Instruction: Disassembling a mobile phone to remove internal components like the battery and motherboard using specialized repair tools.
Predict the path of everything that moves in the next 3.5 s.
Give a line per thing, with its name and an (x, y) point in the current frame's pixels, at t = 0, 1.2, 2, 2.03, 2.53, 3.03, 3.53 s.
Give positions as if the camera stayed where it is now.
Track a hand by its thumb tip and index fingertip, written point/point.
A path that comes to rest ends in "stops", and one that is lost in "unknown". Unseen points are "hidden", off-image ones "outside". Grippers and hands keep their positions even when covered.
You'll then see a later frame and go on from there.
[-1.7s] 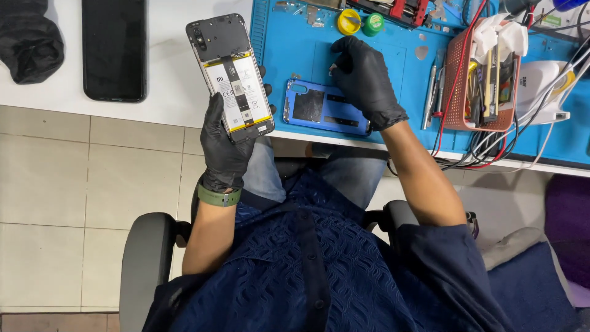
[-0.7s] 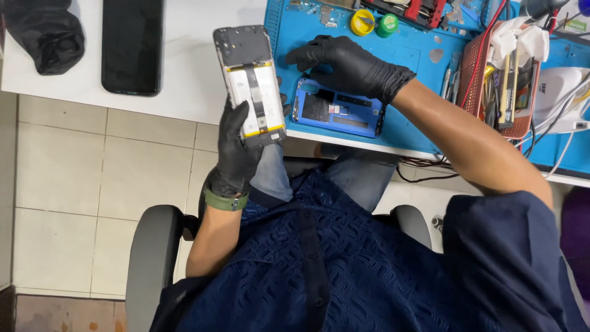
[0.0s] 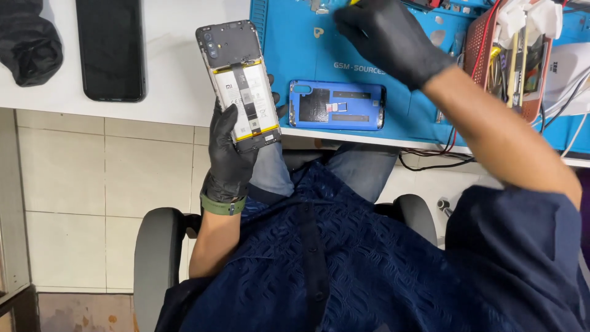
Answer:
opened phone with exposed battery: (239, 86) (337, 122) (334, 110) (334, 110) (331, 106) stops
red-capped precision screwdriver: hidden hidden hidden hidden (521, 126) (414, 80) (342, 65)
left hand: (231, 107)/(243, 74) (347, 153)/(297, 80) (326, 133)/(281, 72) (326, 135)/(282, 70) (325, 132)/(284, 70) (316, 129)/(280, 59) (313, 129)/(283, 68)
right hand: (337, 34)/(335, 28) (458, 89)/(457, 84) (455, 108)/(468, 105) (452, 112)/(464, 105) (513, 124)/(511, 117) (434, 61)/(439, 43) (352, 51)/(355, 26)

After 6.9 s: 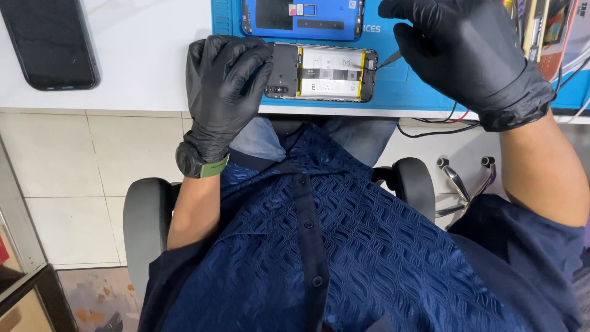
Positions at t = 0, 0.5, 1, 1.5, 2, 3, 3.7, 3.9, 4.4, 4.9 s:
opened phone with exposed battery: (321, 73) (321, 76) (321, 76) (279, 72) stops
red-capped precision screwdriver: hidden (388, 69) (391, 67) (355, 52) (353, 61) (356, 42) (350, 39) (348, 43) (348, 42) (354, 37)
left hand: (268, 59)/(270, 48) (322, 102)/(337, 39) (311, 96)/(355, 18) (274, 96)/(281, 38) (335, 77)/(323, 61) (333, 66)/(319, 48) (331, 72)/(323, 46) (333, 74)/(321, 43) (319, 57)/(319, 41) (337, 43)/(324, 37)

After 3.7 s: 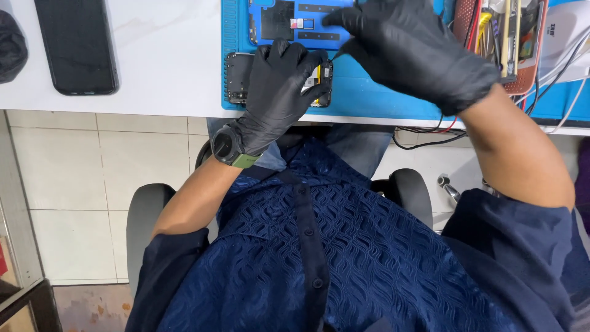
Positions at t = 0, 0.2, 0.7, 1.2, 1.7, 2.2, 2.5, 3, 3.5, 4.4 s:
red-capped precision screwdriver: (343, 53) (341, 56) (342, 55) (347, 50) (339, 58) (338, 59) (340, 54) (336, 59) (339, 58) (340, 70)
left hand: (328, 83)/(320, 59) (329, 85)/(318, 58) (317, 70)/(316, 55) (333, 58)/(321, 52) (298, 36)/(308, 25) (309, 79)/(310, 68) (311, 80)/(311, 67) (309, 81)/(308, 68) (312, 76)/(309, 60) (292, 33)/(301, 21)
right hand: (342, 45)/(338, 18) (336, 49)/(345, 22) (342, 47)/(351, 24) (358, 30)/(361, 34) (351, 39)/(354, 45) (344, 41)/(351, 42) (340, 61)/(316, 12) (324, 45)/(340, 31) (340, 44)/(339, 34) (363, 47)/(358, 58)

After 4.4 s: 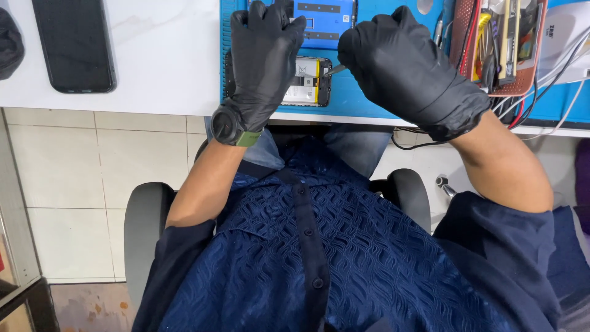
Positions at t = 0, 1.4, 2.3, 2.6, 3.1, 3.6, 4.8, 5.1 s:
left hand: (291, 31)/(300, 19) (313, 74)/(318, 62) (295, 26)/(303, 14) (300, 57)/(302, 43) (312, 75)/(316, 64) (311, 76)/(315, 66) (311, 81)/(318, 65) (314, 78)/(321, 62)
right hand: (362, 46)/(358, 56) (324, 62)/(329, 40) (358, 40)/(372, 50) (349, 50)/(366, 55) (341, 63)/(326, 33) (343, 65)/(342, 32) (346, 60)/(361, 60) (337, 74)/(321, 48)

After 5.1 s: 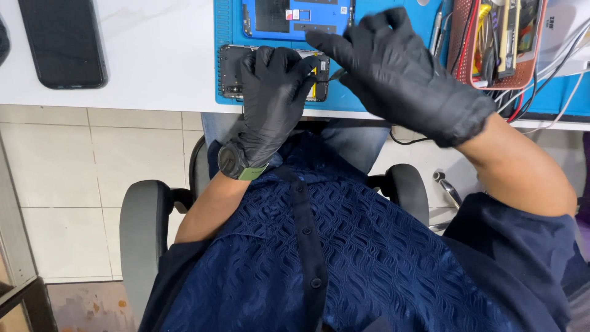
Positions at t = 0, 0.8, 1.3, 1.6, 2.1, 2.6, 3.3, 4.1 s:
red-capped precision screwdriver: (339, 74) (341, 74) (337, 74) (330, 74) (325, 74) (328, 76) (327, 88) (339, 92)
left hand: (311, 72)/(319, 56) (318, 79)/(316, 68) (279, 37)/(294, 38) (287, 37)/(301, 23) (300, 71)/(308, 63) (297, 71)/(315, 61) (272, 41)/(295, 29) (305, 88)/(315, 75)
right hand: (335, 67)/(319, 41) (345, 57)/(355, 55) (338, 51)/(362, 57) (332, 53)/(353, 61) (325, 68)/(319, 51) (326, 62)/(334, 59) (327, 68)/(346, 70) (337, 72)/(336, 71)

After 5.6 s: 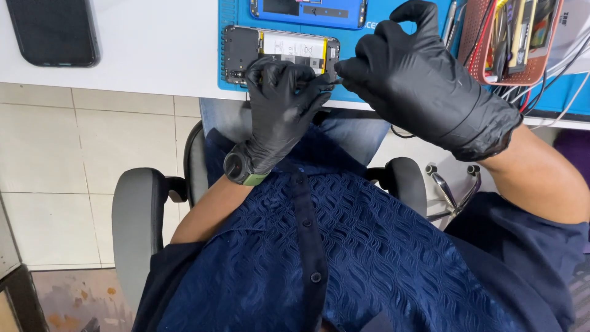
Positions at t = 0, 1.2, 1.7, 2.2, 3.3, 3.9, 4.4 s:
red-capped precision screwdriver: (339, 81) (346, 85) (347, 89) (347, 81) (433, 42) (411, 63) (411, 63)
left hand: (331, 92)/(322, 80) (315, 72)/(309, 66) (275, 10)/(291, 3) (333, 91)/(323, 74) (302, 11)/outside (329, 88)/(330, 35) (329, 91)/(328, 32)
right hand: (342, 68)/(353, 65) (358, 71)/(365, 69) (358, 87)/(336, 63) (347, 87)/(344, 63) (449, 53)/(455, 39) (449, 49)/(458, 24) unknown

